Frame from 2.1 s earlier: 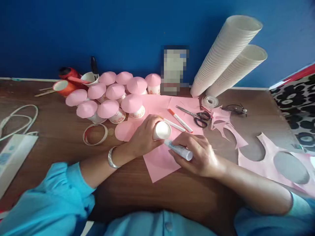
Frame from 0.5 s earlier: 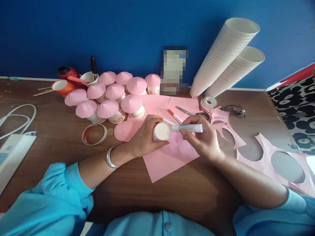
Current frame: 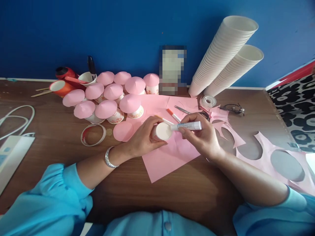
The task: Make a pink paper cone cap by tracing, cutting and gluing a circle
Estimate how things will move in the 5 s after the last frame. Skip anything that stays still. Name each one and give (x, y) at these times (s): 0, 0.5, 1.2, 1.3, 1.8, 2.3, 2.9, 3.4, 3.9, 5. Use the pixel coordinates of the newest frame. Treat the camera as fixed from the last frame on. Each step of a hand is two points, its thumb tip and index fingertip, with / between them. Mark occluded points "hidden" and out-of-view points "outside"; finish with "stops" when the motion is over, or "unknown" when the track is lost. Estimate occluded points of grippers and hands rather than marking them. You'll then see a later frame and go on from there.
small white paper cup: (162, 132) (162, 138) stops
white glue stick: (187, 127) (191, 117) (177, 119) (178, 120) (176, 120) (176, 122) (175, 122) (181, 113) (179, 115) (175, 124)
clear glue stick cap: hidden hidden hidden hidden hidden hidden hidden (144, 122) (145, 122) (164, 121)
left hand: (168, 144)/(165, 123) (157, 141)/(159, 119) (179, 123)/(175, 115) (179, 122)/(174, 117) (178, 123)/(170, 120) (175, 123)/(171, 120) (174, 123)/(170, 121) (148, 115)/(149, 104) (144, 121)/(148, 121) (165, 126)/(168, 119)
right hand: (178, 128)/(183, 125) (187, 115)/(188, 115) (186, 121)/(180, 114) (182, 126)/(182, 117) (183, 128)/(187, 121) (182, 129)/(188, 123) (180, 130)/(182, 123) (188, 115)/(186, 113) (186, 119)/(185, 115) (182, 126)/(181, 122)

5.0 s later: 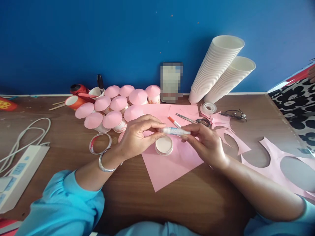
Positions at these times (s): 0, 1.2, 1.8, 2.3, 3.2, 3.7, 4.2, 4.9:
white glue stick: (176, 132) (188, 111) stops
pink paper cone cap: (121, 138) hidden (126, 141) (129, 148) (131, 155) (161, 150) (165, 146) (164, 145)
left hand: (166, 135)/(169, 128) (147, 136)/(145, 140) (123, 146)/(121, 134) (131, 149)/(129, 139) (138, 160)/(136, 144) (158, 146)/(157, 130) (157, 141)/(157, 133) (159, 143)/(160, 135)
right hand: (183, 134)/(182, 131) (184, 133)/(177, 131) (182, 143)/(173, 138) (187, 155)/(181, 152) (141, 177)/(143, 155) (171, 147)/(181, 156) (172, 146)/(182, 158) (171, 145)/(178, 155)

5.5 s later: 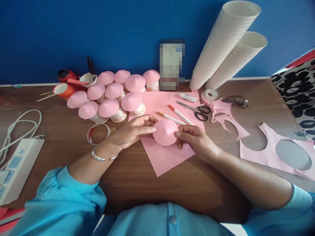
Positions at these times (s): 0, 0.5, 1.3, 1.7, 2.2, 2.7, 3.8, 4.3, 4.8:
left hand: (159, 128)/(159, 123) (161, 128)/(155, 128) (164, 125)/(155, 128) (164, 125)/(155, 128) (176, 144)/(183, 119) (176, 140)/(182, 119) (175, 141)/(179, 116) (170, 140)/(172, 117) (163, 140)/(168, 120)
right hand: (173, 132)/(179, 142) (172, 132)/(179, 141) (173, 132)/(178, 140) (173, 132)/(178, 140) (171, 134)/(177, 142) (172, 133)/(177, 142) (178, 139)/(170, 134) (178, 140)/(170, 134) (174, 141)/(170, 129)

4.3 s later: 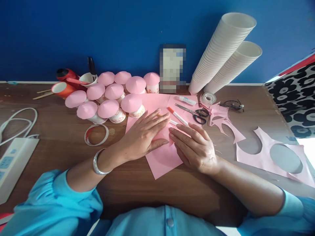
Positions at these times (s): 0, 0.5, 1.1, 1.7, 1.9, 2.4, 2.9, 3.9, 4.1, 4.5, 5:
left hand: (169, 143)/(171, 119) (162, 142)/(168, 123) (160, 142)/(165, 125) (161, 143)/(169, 124) (161, 143)/(170, 123) (163, 171)/(161, 127) (162, 170)/(157, 125) (167, 146)/(167, 123) (167, 144)/(168, 128) (170, 146)/(169, 125) (149, 134)/(150, 121)
right hand: (177, 142)/(170, 136) (173, 143)/(169, 132) (167, 142)/(166, 125) (164, 142)/(164, 122) (165, 141)/(164, 123) (163, 153)/(163, 130) (163, 151)/(164, 131) (156, 144)/(152, 123) (154, 143)/(150, 126) (159, 145)/(157, 119) (180, 122)/(177, 122)

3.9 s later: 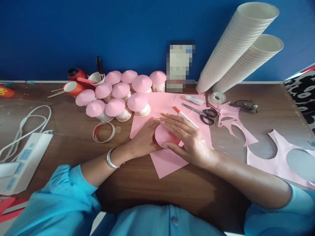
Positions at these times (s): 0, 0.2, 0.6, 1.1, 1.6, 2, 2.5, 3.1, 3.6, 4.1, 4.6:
left hand: (173, 146)/(173, 122) (172, 144)/(174, 128) (175, 146)/(175, 125) (155, 134)/(156, 120) (171, 127)/(162, 129) (171, 123)/(161, 128) (176, 143)/(180, 115) (180, 146)/(187, 129) (176, 145)/(184, 119) (175, 147)/(183, 116) (173, 146)/(182, 116)
right hand: (162, 144)/(158, 122) (159, 142)/(156, 125) (165, 145)/(164, 119) (187, 122)/(184, 122) (175, 129)/(177, 130) (174, 124)/(177, 128) (184, 122)/(183, 120) (183, 124)/(182, 120) (189, 138)/(180, 126) (190, 150)/(177, 140) (188, 149)/(175, 140)

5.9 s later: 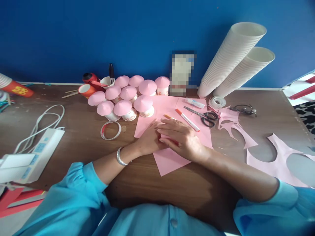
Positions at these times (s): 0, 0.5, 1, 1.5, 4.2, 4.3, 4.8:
pink paper cone cap: (169, 138) (169, 137) (169, 138) (169, 137) (168, 131) (166, 130) (138, 125)
left hand: (174, 141)/(179, 132) (173, 141)/(176, 130) (172, 142)/(173, 129) (171, 142)/(175, 134) (175, 141)/(173, 125) (173, 139)/(172, 127) (145, 134)/(138, 120)
right hand: (162, 137)/(153, 134) (166, 132)/(156, 130) (166, 132)/(157, 127) (165, 132)/(159, 132) (170, 147)/(176, 111) (175, 140)/(179, 108) (176, 130)/(173, 118)

